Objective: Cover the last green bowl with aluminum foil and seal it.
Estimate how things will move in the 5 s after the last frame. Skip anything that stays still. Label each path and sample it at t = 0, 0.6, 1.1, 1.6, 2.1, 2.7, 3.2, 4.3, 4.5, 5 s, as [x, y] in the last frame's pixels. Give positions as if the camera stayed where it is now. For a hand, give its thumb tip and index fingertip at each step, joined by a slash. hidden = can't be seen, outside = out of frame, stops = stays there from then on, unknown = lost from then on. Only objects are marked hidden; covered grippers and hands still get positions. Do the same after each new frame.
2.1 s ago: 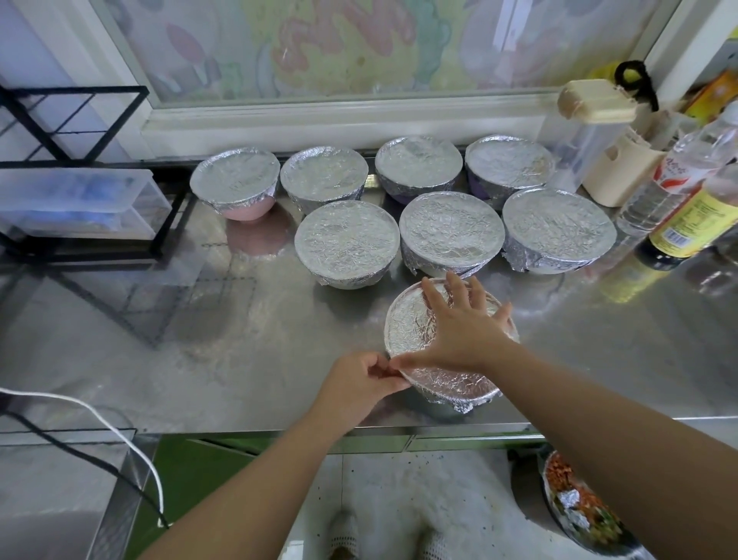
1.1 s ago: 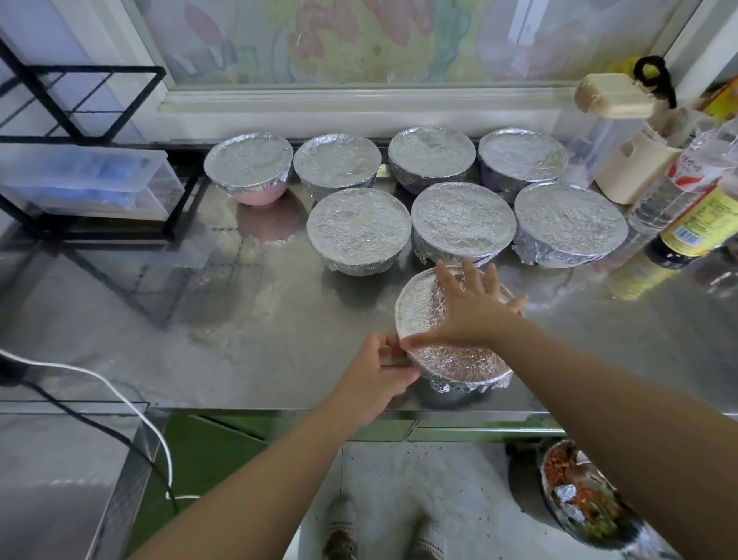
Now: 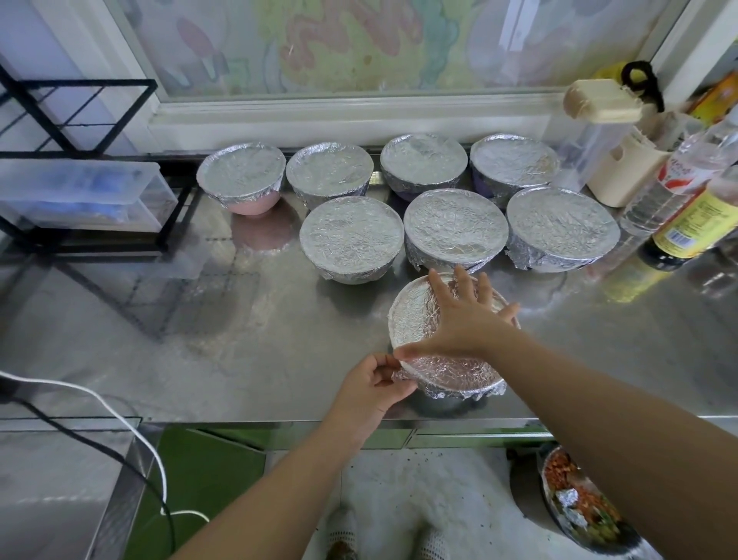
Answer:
left hand: [414, 390]/[405, 371] [411, 378]/[402, 373] [400, 378]/[395, 352] [384, 360]/[397, 362] [398, 299]/[396, 295] [377, 355]/[390, 351] [372, 346]/[380, 340] [408, 372]/[408, 371] [411, 367]/[397, 362] [396, 349]/[388, 346]
right hand: [394, 358]/[430, 272] [395, 360]/[431, 273] [393, 359]/[430, 273] [393, 360]/[430, 271] [394, 359]/[430, 271] [393, 358]/[430, 271] [392, 317]/[461, 268] [393, 348]/[435, 267] [393, 348]/[435, 267] [390, 332]/[451, 268]

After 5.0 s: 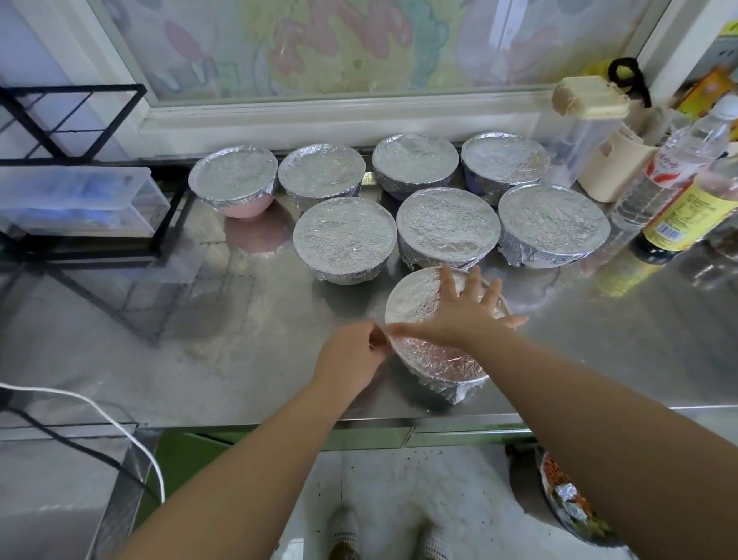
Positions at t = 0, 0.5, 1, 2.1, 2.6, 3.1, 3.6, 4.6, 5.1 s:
foil-covered green bowl: [446, 330] [445, 330] [446, 330] [446, 329] [446, 330] [445, 330] [445, 329] [445, 330] [420, 339]
left hand: [391, 348]/[384, 345] [412, 379]/[400, 360] [411, 380]/[404, 366] [433, 388]/[422, 383] [427, 385]/[417, 385] [431, 380]/[390, 371] [417, 375]/[377, 352] [408, 306]/[396, 291] [379, 296]/[370, 278]
right hand: [385, 332]/[444, 267] [391, 351]/[427, 265] [391, 350]/[427, 266] [392, 350]/[428, 267] [391, 350]/[428, 268] [388, 349]/[428, 268] [388, 350]/[428, 267] [503, 329]/[498, 323] [504, 356]/[493, 345]

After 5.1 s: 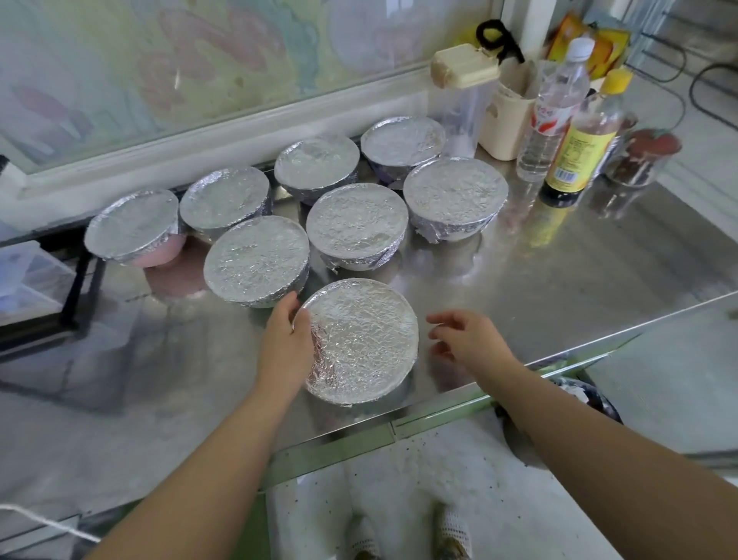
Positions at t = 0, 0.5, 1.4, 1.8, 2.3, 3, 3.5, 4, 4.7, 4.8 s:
foil-covered green bowl: [357, 341] [360, 344] [356, 347] [357, 348] [363, 349] [368, 349] [371, 350] [376, 351] [370, 341] [367, 336]
left hand: [303, 311]/[294, 293] [298, 318]/[308, 303] [293, 328]/[303, 311] [293, 330]/[305, 312] [300, 328]/[310, 311] [305, 316]/[312, 297] [310, 317]/[326, 303] [312, 321]/[326, 306] [304, 329]/[314, 312] [304, 335]/[313, 316]
right hand: [441, 335]/[429, 327] [427, 330]/[407, 323] [419, 330]/[410, 327] [413, 319]/[415, 341] [412, 308]/[409, 337] [398, 288]/[390, 283] [376, 283]/[364, 283] [364, 281]/[356, 299] [378, 275]/[373, 266] [402, 284]/[402, 273]

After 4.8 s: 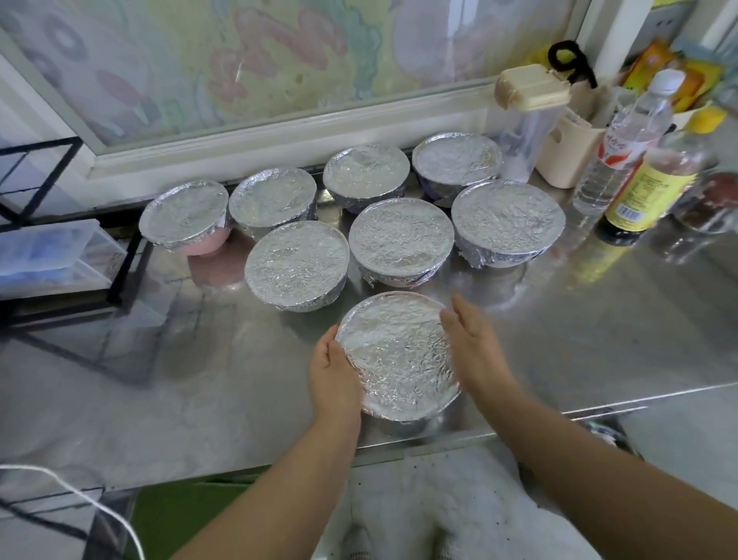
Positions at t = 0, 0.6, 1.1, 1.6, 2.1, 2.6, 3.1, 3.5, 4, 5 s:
foil-covered green bowl: [398, 357] [401, 357] [394, 357] [394, 357] [387, 354] [393, 361] [391, 358] [390, 354] [390, 355] [380, 354]
left hand: [334, 346]/[345, 328] [346, 308]/[358, 293] [334, 330]/[350, 317] [342, 315]/[344, 296] [329, 330]/[341, 315] [336, 326]/[341, 307] [332, 328]/[339, 308] [332, 328]/[339, 307] [418, 447]/[418, 455] [371, 423]/[375, 414]
right hand: [441, 309]/[441, 296] [460, 330]/[449, 321] [449, 319]/[433, 309] [459, 341]/[463, 326] [453, 315]/[425, 313] [451, 361]/[451, 369] [457, 360]/[446, 420] [470, 361]/[424, 419] [430, 308]/[438, 280] [330, 390]/[343, 286]

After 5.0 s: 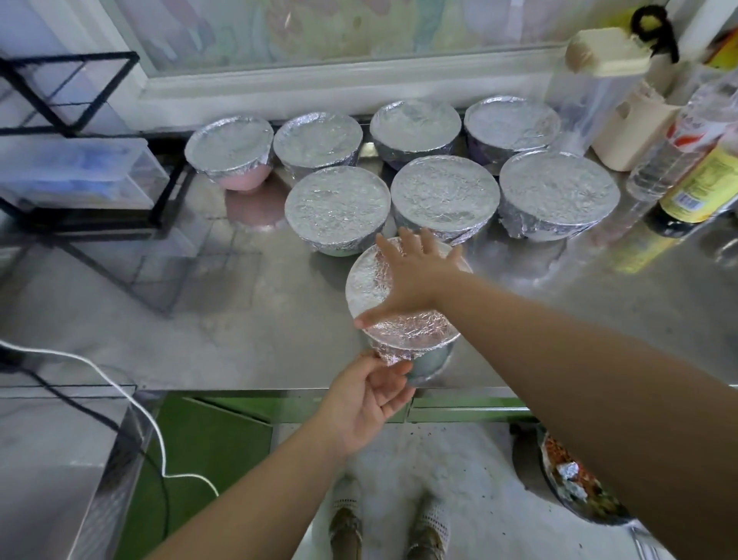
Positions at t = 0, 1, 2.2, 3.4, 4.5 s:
left hand: [390, 365]/[395, 358] [388, 355]/[388, 351] [348, 297]/[395, 320] [320, 271]/[340, 299] [330, 276]/[355, 291]
right hand: [356, 328]/[379, 234] [355, 334]/[378, 238] [352, 335]/[379, 238] [348, 323]/[390, 235] [361, 311]/[425, 239]

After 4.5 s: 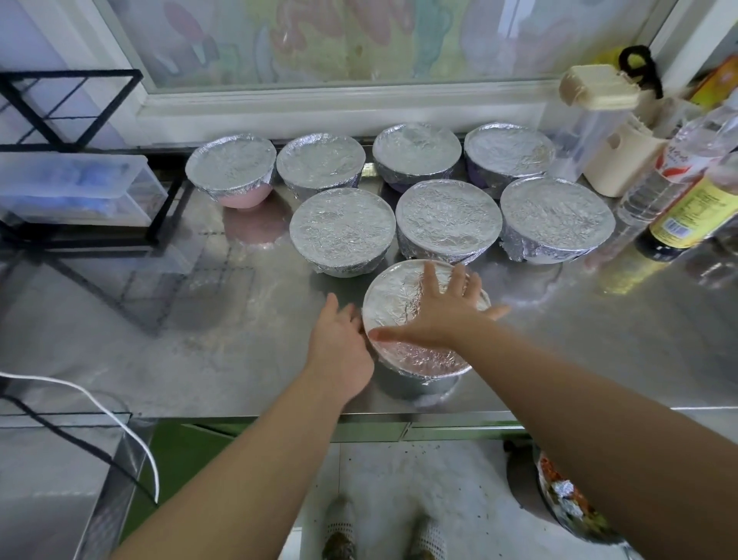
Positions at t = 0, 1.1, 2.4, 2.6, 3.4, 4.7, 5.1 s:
left hand: [338, 299]/[359, 313] [375, 359]/[375, 358] [354, 322]/[368, 297] [362, 329]/[369, 303] [387, 383]/[389, 375] [345, 310]/[348, 323] [373, 301]/[388, 307]
right hand: [370, 335]/[430, 262] [365, 346]/[391, 260] [365, 347]/[390, 260] [364, 345]/[392, 260] [369, 366]/[379, 270] [385, 324]/[420, 255] [457, 290]/[469, 294]

